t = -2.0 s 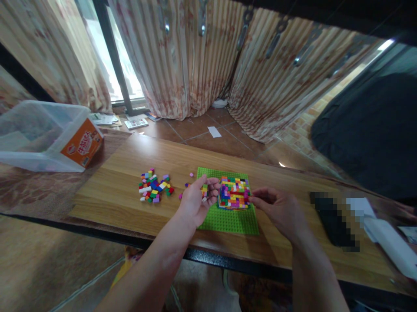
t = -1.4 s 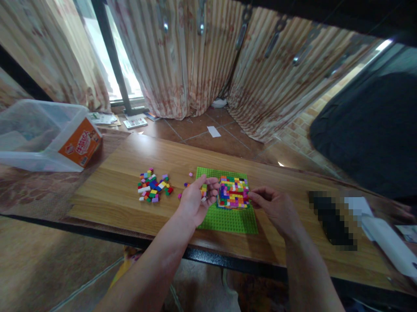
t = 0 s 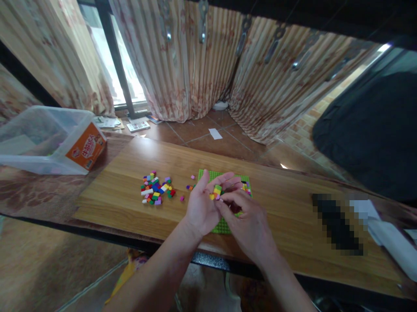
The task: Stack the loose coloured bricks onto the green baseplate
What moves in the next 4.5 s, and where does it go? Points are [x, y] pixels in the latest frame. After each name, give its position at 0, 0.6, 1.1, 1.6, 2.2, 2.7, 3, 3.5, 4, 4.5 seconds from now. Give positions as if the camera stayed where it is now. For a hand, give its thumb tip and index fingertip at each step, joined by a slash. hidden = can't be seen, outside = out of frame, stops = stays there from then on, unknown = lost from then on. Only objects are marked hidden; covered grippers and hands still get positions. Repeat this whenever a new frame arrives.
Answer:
small pale pink brick: [218, 198] [244, 194] [244, 195] [243, 195] [246, 194] [245, 194] [244, 194] hidden hidden hidden
left hand: [206, 170]/[232, 175] [220, 185]/[225, 188] [221, 186]/[225, 189] [221, 186]/[225, 189] [221, 186]/[225, 189] [220, 186]/[225, 189] [220, 186]/[225, 189] [211, 172]/[229, 178] [210, 171]/[233, 175] [211, 171]/[235, 177]
right hand: [221, 202]/[217, 204] [245, 194]/[243, 193] [243, 196]/[244, 194] [243, 195]/[243, 194] [244, 192]/[245, 192] [244, 193]/[245, 192] [244, 193]/[244, 192] [248, 190]/[245, 188] [227, 197]/[221, 192] [226, 202]/[223, 202]

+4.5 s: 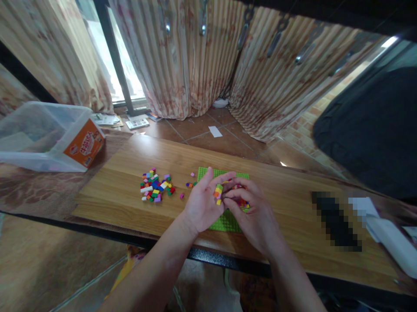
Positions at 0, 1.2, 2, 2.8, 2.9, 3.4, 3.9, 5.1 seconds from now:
handful of small coloured bricks: [218, 192] [204, 186] [205, 186] [214, 188] [210, 189] hidden hidden [211, 187]
small yellow brick: hidden [206, 195] [207, 195] [218, 197] [226, 193] [241, 189] [241, 191] hidden
left hand: [211, 168]/[235, 174] [202, 170]/[214, 174] [201, 168]/[216, 173] [202, 166]/[226, 172] [202, 167]/[223, 173] [207, 178]/[204, 179] [211, 179]/[210, 180] [206, 167]/[222, 173]
right hand: [226, 199]/[223, 200] [244, 194]/[246, 194] [250, 193]/[252, 193] [218, 198]/[213, 198] [226, 194]/[220, 194] [242, 190]/[238, 189] [243, 192]/[240, 192] [235, 190]/[232, 184]

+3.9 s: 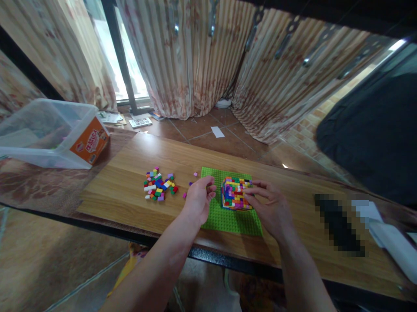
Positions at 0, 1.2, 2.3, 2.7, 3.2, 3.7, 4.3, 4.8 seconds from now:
small orange brick: hidden hidden [238, 184] [238, 186] [225, 179] [221, 177] [211, 172] [211, 172]
left hand: [214, 179]/[213, 180] [210, 167]/[225, 173] [240, 188]/[237, 186] [239, 187]/[237, 187] [228, 179]/[225, 184] [225, 177]/[221, 182] [214, 172]/[210, 175] [214, 173]/[211, 176]
right hand: [245, 193]/[243, 192] [238, 191]/[235, 185] [239, 190]/[235, 191] [240, 191]/[235, 194] [249, 191]/[245, 193] [246, 191]/[241, 194] [208, 212]/[206, 216] [214, 207]/[204, 207]

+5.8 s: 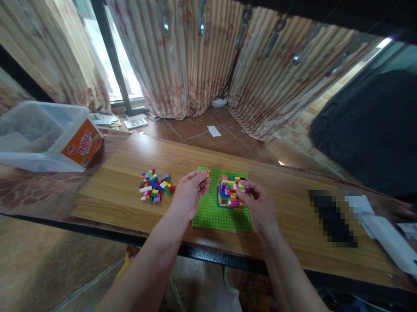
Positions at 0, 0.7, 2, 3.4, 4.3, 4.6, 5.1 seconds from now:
small orange brick: [208, 172] [224, 178] hidden hidden hidden hidden hidden
yellow brick: hidden hidden hidden [228, 183] [237, 191] [242, 189] [247, 188]
left hand: [210, 173]/[208, 176] [227, 181]/[225, 183] [227, 181]/[226, 185] [232, 185]/[230, 185] [239, 194]/[235, 195] [234, 189]/[230, 191] [230, 189]/[229, 191]
right hand: [237, 191]/[240, 184] [240, 187]/[241, 182] [248, 191]/[244, 193] [242, 190]/[239, 191] [238, 193]/[237, 190] [244, 189]/[244, 185] [249, 189]/[246, 185]

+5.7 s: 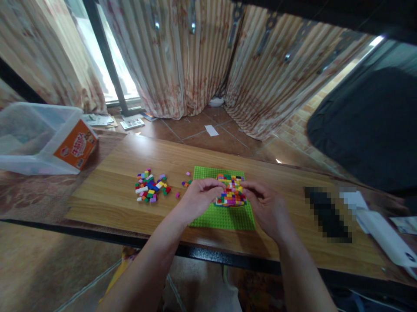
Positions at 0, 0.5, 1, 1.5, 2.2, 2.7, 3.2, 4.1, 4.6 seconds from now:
yellow brick: [240, 188] [235, 188] [229, 189] [228, 188] hidden hidden hidden hidden hidden
left hand: [226, 190]/[228, 190] [223, 190]/[221, 190] [222, 190]/[220, 189] [222, 189]/[220, 187] [227, 193]/[232, 194] [230, 194]/[231, 196] [229, 193]/[231, 198] [230, 191]/[231, 197] [181, 162]/[182, 164]
right hand: [244, 189]/[237, 187] [239, 188]/[232, 187] [232, 188]/[227, 190] [232, 189]/[227, 191] [246, 184]/[241, 183] [242, 186]/[239, 183] [237, 188]/[237, 183] [238, 190]/[237, 185] [220, 205]/[213, 204]

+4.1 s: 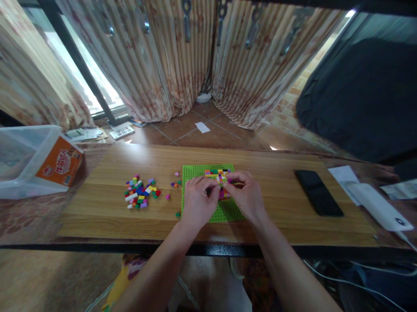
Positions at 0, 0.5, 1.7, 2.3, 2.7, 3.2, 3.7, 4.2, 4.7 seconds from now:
yellow rectangular brick: hidden hidden hidden hidden hidden hidden [179, 181] [201, 181] [223, 175]
small white brick: hidden hidden hidden hidden [153, 193] [149, 183] [175, 182] [196, 183] [190, 180]
left hand: [217, 185]/[219, 191] [163, 164]/[165, 166] [81, 174]/[90, 173] [74, 176]/[82, 175] [75, 175]/[83, 175] [112, 173]/[119, 177] [177, 182]/[179, 183] [201, 184]/[202, 189] [197, 180]/[193, 183]
right hand: [225, 183]/[224, 178] [206, 201]/[199, 201] [151, 183]/[147, 184] [148, 196]/[144, 191] [152, 197]/[152, 193] [148, 188]/[148, 187] [182, 185]/[185, 182] [200, 184]/[200, 190] [227, 178]/[223, 179]

